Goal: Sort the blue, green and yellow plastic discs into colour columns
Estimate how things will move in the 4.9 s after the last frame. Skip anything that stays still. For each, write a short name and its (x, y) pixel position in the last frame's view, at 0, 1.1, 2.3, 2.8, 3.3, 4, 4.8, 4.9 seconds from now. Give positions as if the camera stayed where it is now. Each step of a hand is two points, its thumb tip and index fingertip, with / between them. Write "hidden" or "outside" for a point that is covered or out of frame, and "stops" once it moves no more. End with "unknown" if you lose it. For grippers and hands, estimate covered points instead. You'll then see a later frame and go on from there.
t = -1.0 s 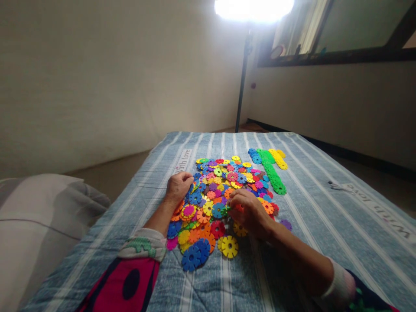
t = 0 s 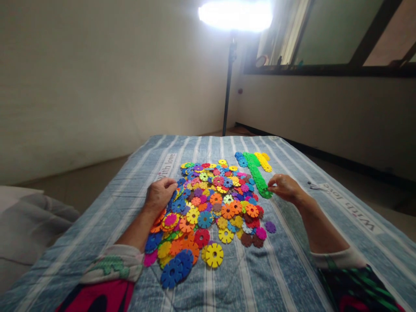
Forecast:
right hand: (271, 189)/(268, 190) (226, 211)/(225, 212) (191, 232)/(189, 225) (202, 218)/(197, 216) (194, 237)/(193, 224) (196, 240)/(194, 227) (176, 246)/(181, 228) (176, 244)/(179, 230)

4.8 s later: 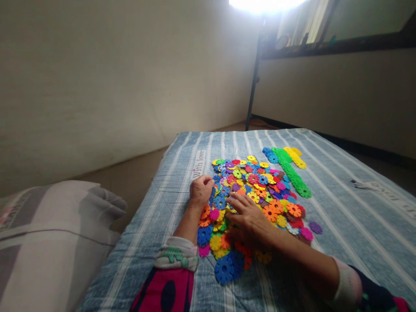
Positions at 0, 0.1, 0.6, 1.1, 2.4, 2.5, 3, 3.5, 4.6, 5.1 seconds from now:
green plastic disc: hidden hidden hidden hidden (241, 225) (241, 225) (240, 226) (243, 213) (310, 188) (307, 187)
right hand: (225, 235)/(226, 219) (225, 234)/(224, 221) (224, 231)/(220, 228) (224, 225)/(221, 227) (237, 239)/(232, 225) (240, 236)/(233, 222) (242, 236)/(237, 224) (246, 216)/(248, 214) (310, 190)/(306, 190) (310, 191)/(302, 186)

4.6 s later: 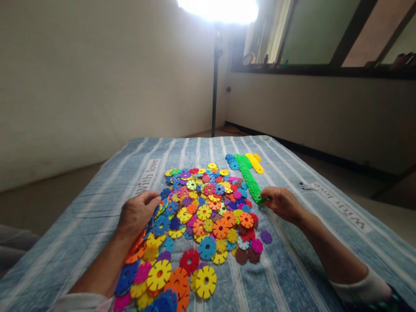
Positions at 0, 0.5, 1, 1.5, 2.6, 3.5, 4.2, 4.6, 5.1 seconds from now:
green plastic disc: hidden hidden hidden hidden hidden (147, 289) (147, 289) (154, 279) (140, 288)
right hand: (265, 202)/(261, 201) (265, 202)/(258, 197) (266, 202)/(259, 192) (265, 204)/(258, 189) (230, 242)/(226, 244) (165, 286)/(175, 263) (162, 293)/(163, 281) outside/(148, 293) (135, 310)/(148, 304)

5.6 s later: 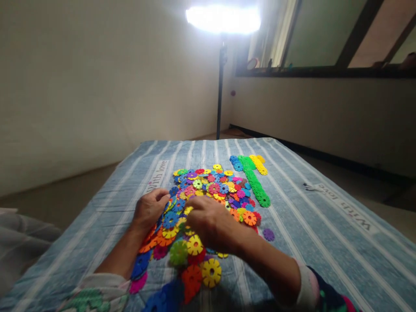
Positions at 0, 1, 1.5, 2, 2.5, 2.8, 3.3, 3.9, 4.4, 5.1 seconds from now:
green plastic disc: (204, 242) (266, 204) (266, 201) (265, 199) (266, 199) (266, 200) (268, 208) stops
right hand: (192, 222)/(194, 229) (266, 197)/(265, 194) (260, 205)/(263, 194) (262, 204)/(262, 192) (262, 204)/(262, 193) (262, 203)/(261, 193) (271, 189)/(271, 188) (273, 194)/(271, 191) (274, 195)/(273, 192) (182, 242)/(180, 222)

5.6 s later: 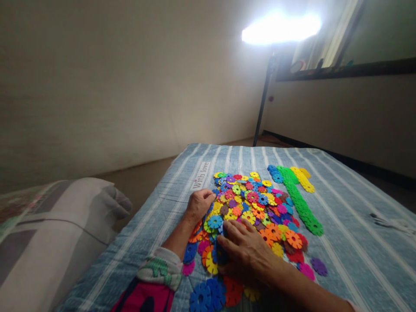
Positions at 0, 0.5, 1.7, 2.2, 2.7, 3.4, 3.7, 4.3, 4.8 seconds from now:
left hand: (215, 195)/(215, 200) (216, 195)/(215, 200) (224, 198)/(220, 200) (227, 202)/(224, 196) (230, 204)/(230, 204) (223, 196)/(224, 198) (214, 196)/(213, 203) (214, 212)/(212, 214) (222, 209)/(219, 209)
right hand: (219, 276)/(216, 243) (222, 265)/(228, 262) (222, 261)/(227, 261) (223, 261)/(228, 260) (223, 261)/(228, 259) (227, 251)/(226, 229) (228, 247)/(230, 228) (230, 244)/(232, 227) (231, 243)/(233, 226)

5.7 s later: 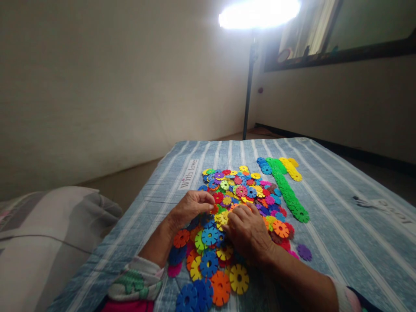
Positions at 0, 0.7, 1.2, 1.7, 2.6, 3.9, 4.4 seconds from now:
yellow plastic disc: (223, 220) (227, 217) (226, 219) (225, 219) (227, 219) (294, 169) (294, 174)
green plastic disc: hidden hidden hidden hidden (206, 212) (202, 191) (203, 192)
left hand: (214, 208)/(214, 207) (219, 213)/(219, 212) (194, 209)/(194, 210) (198, 218)/(201, 219) (208, 215)/(205, 210) (201, 190)/(199, 186) (202, 191)/(200, 187)
right hand: (225, 225)/(228, 225) (234, 217)/(233, 225) (234, 219)/(233, 227) (234, 220)/(233, 227) (234, 220)/(233, 228) (288, 169)/(286, 173) (291, 168)/(287, 169)

